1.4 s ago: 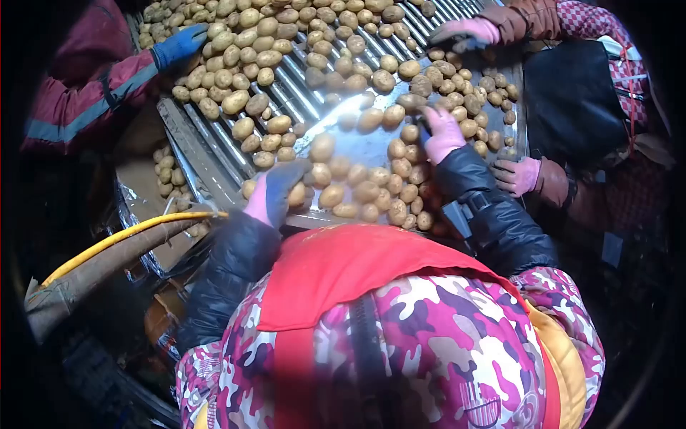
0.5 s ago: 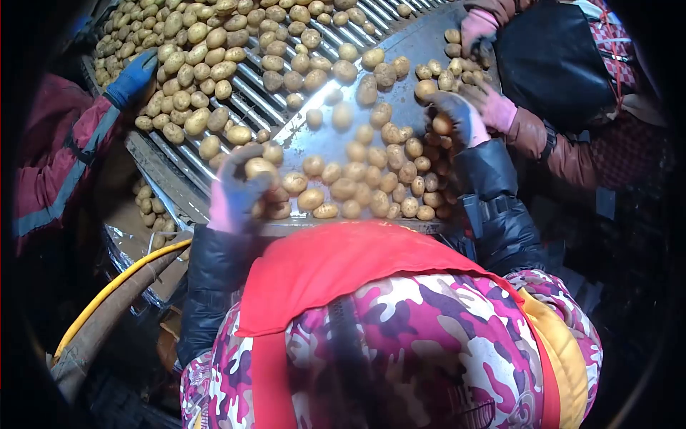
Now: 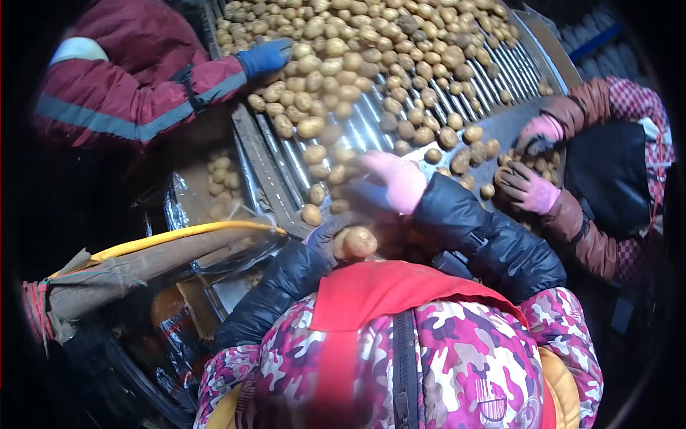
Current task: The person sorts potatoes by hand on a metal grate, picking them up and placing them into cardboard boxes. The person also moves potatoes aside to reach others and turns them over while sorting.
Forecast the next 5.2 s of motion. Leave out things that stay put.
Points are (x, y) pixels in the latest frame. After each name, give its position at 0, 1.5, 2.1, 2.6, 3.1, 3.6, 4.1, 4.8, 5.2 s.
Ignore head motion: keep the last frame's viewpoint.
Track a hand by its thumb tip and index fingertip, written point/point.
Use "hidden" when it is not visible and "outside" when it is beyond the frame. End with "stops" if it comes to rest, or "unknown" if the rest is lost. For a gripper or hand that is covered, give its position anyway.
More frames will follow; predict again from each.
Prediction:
handful of large yellow potatoes: (356, 242) (336, 225) (328, 248) (311, 252) hidden hidden hidden hidden hidden
left hand: (356, 231)/(366, 216) (323, 202)/(359, 201) (302, 237)/(335, 230) (296, 233)/(316, 222) (212, 249)/(221, 245) (353, 197)/(355, 183) (348, 184)/(356, 170) (343, 193)/(339, 181) (355, 214)/(364, 204)
right hand: (356, 184)/(353, 161) (345, 145)/(335, 135) (365, 257)/(350, 221) (366, 264)/(345, 241) (466, 166)/(472, 141) (395, 216)/(392, 207) (438, 181)/(431, 169) (403, 169)/(395, 148) (404, 175)/(386, 150)

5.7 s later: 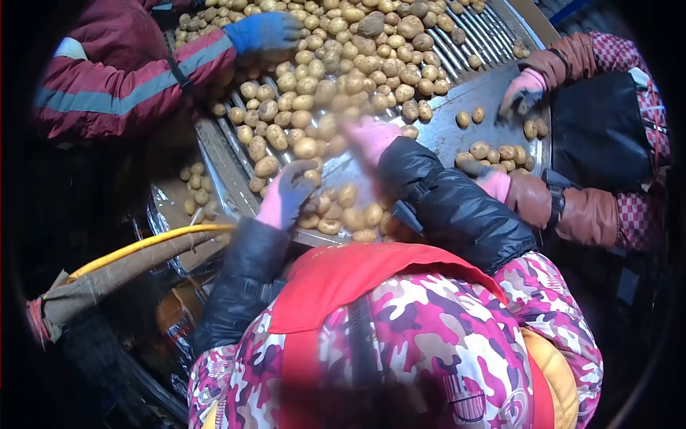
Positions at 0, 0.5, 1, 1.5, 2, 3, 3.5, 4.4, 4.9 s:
brownish potato: hidden hidden hidden hidden hidden (281, 221) (129, 242) hidden hidden
left hand: (315, 179)/(316, 169) (294, 172)/(334, 174) (310, 188)/(333, 190) (300, 187)/(327, 182) (294, 178)/(324, 184) (265, 235)/(281, 216) (134, 249)/(138, 241) (294, 112)/(267, 90) (346, 193)/(341, 154)
right hand: (361, 141)/(343, 120) (325, 180)/(320, 154) (389, 100)/(380, 92) (400, 133)/(397, 119) (380, 94)/(356, 71) (287, 216)/(283, 214) (342, 192)/(339, 186) (300, 83)/(295, 56) (364, 164)/(353, 130)

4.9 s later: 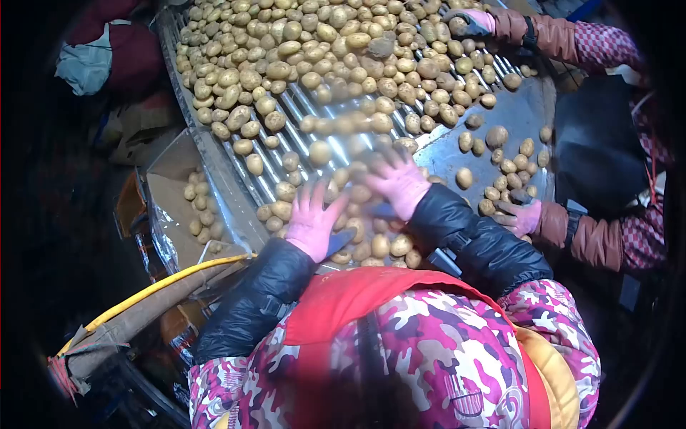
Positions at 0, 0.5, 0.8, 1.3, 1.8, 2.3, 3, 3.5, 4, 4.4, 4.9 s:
left hand: (351, 234)/(345, 195) (299, 211)/(286, 185) (302, 209)/(290, 182) (304, 206)/(291, 181) (301, 205)/(289, 181) (323, 217)/(322, 200) (329, 219)/(351, 223) (336, 206)/(353, 207) (319, 222)/(344, 229) (320, 221)/(347, 220) (316, 205)/(343, 208)
right hand: (368, 205)/(358, 171) (435, 104)/(439, 84) (417, 107)/(422, 99) (454, 122)/(448, 110) (478, 98)/(479, 87) (458, 107)/(454, 98) (385, 75)/(387, 62) (344, 159)/(343, 143) (331, 92)/(334, 88) (293, 123)/(286, 116) (297, 162)/(296, 153)

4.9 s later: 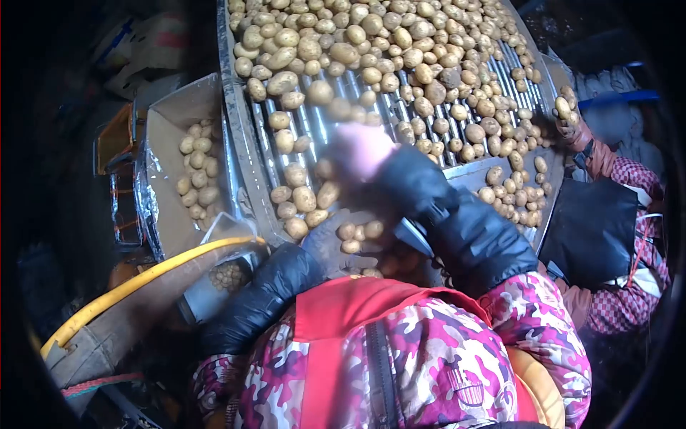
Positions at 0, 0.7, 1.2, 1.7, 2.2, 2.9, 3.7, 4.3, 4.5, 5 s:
handful of small potatoes: (358, 235) (355, 241) (353, 238) (353, 236) (352, 240) (342, 229) (313, 256) hidden hidden hidden
small yellow potato: hidden hidden hidden hidden hidden hidden hidden hidden (285, 104) (275, 232)
left hand: (349, 207)/(370, 216) (361, 222)/(375, 224) (347, 210)/(366, 223) (345, 212)/(365, 222) (344, 213)/(369, 223) (332, 205)/(355, 201) (309, 233)/(328, 228) (224, 280)/(233, 271) (232, 282)/(234, 273) (271, 259)/(284, 238)
right hand: (336, 156)/(336, 146) (414, 92)/(404, 76) (388, 216)/(375, 188) (393, 66)/(386, 52) (402, 95)/(401, 84) (359, 214)/(354, 200) (379, 191)/(364, 178) (329, 147)/(330, 146) (290, 115)/(287, 102) (281, 253)/(274, 227)

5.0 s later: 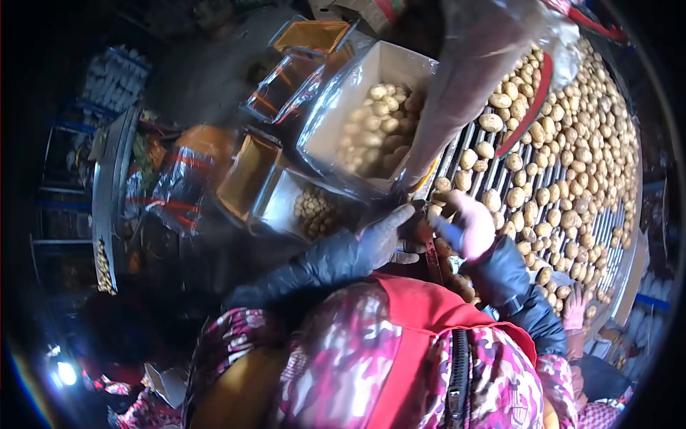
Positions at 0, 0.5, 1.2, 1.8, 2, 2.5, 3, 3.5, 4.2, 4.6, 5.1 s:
large oval yellow potato: hidden hidden hidden hidden (501, 205) (520, 203) (487, 218) (377, 190) hidden hidden hidden
large round tan potato: hidden hidden hidden hidden hidden hidden (472, 242) (365, 213) hidden hidden hidden
small yellow potato: (439, 199) (380, 127) (282, 37) hidden hidden hidden hidden hidden hidden hidden hidden
left hand: (412, 217)/(423, 213) (264, 180)/(286, 180) (303, 72)/(306, 66) (493, 216)/(501, 194) (504, 215)/(507, 188) (521, 210)/(525, 193) (488, 199)/(498, 217) (371, 172)/(386, 187) (388, 113)/(386, 106) (377, 134)/(371, 119) (363, 152)/(360, 138)
right hand: (432, 217)/(439, 197) (440, 221)/(432, 221) (451, 284)/(457, 269) (515, 306)/(539, 297) (474, 327)/(495, 315) (479, 327)/(493, 311) (512, 229)/(526, 212) (495, 267)/(515, 246) (490, 295)/(514, 281) (478, 274)/(497, 254) (483, 264)/(495, 246)

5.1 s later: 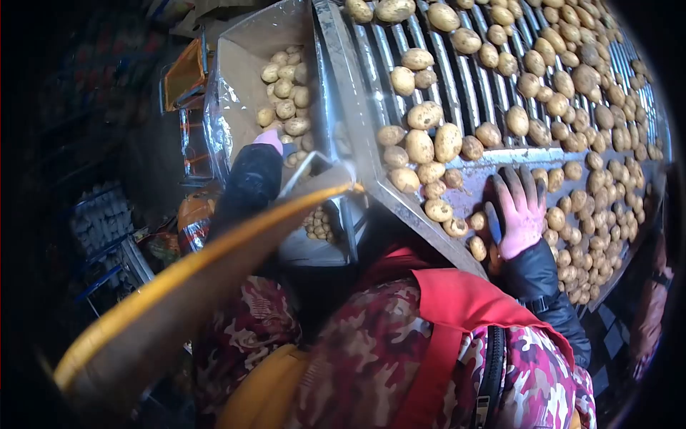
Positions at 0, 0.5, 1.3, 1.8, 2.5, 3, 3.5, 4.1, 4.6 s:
few tiny potatoes: hidden hidden hidden hidden hidden (291, 140) (277, 245) hidden hidden
left hand: (293, 147)/(283, 132) (303, 155)/(285, 142) (304, 160)/(292, 151) (309, 166)/(300, 157) (307, 152)/(303, 145) (292, 140)/(294, 135) (280, 253)/(277, 240) (475, 189)/(483, 153) (564, 223)/(588, 198)
right hand: (494, 205)/(500, 175) (490, 204)/(495, 174) (488, 203)/(495, 173) (490, 204)/(496, 174) (492, 206)/(498, 174) (492, 205)/(497, 177) (492, 206)/(498, 180) (561, 230)/(582, 207) (529, 279)/(550, 260)

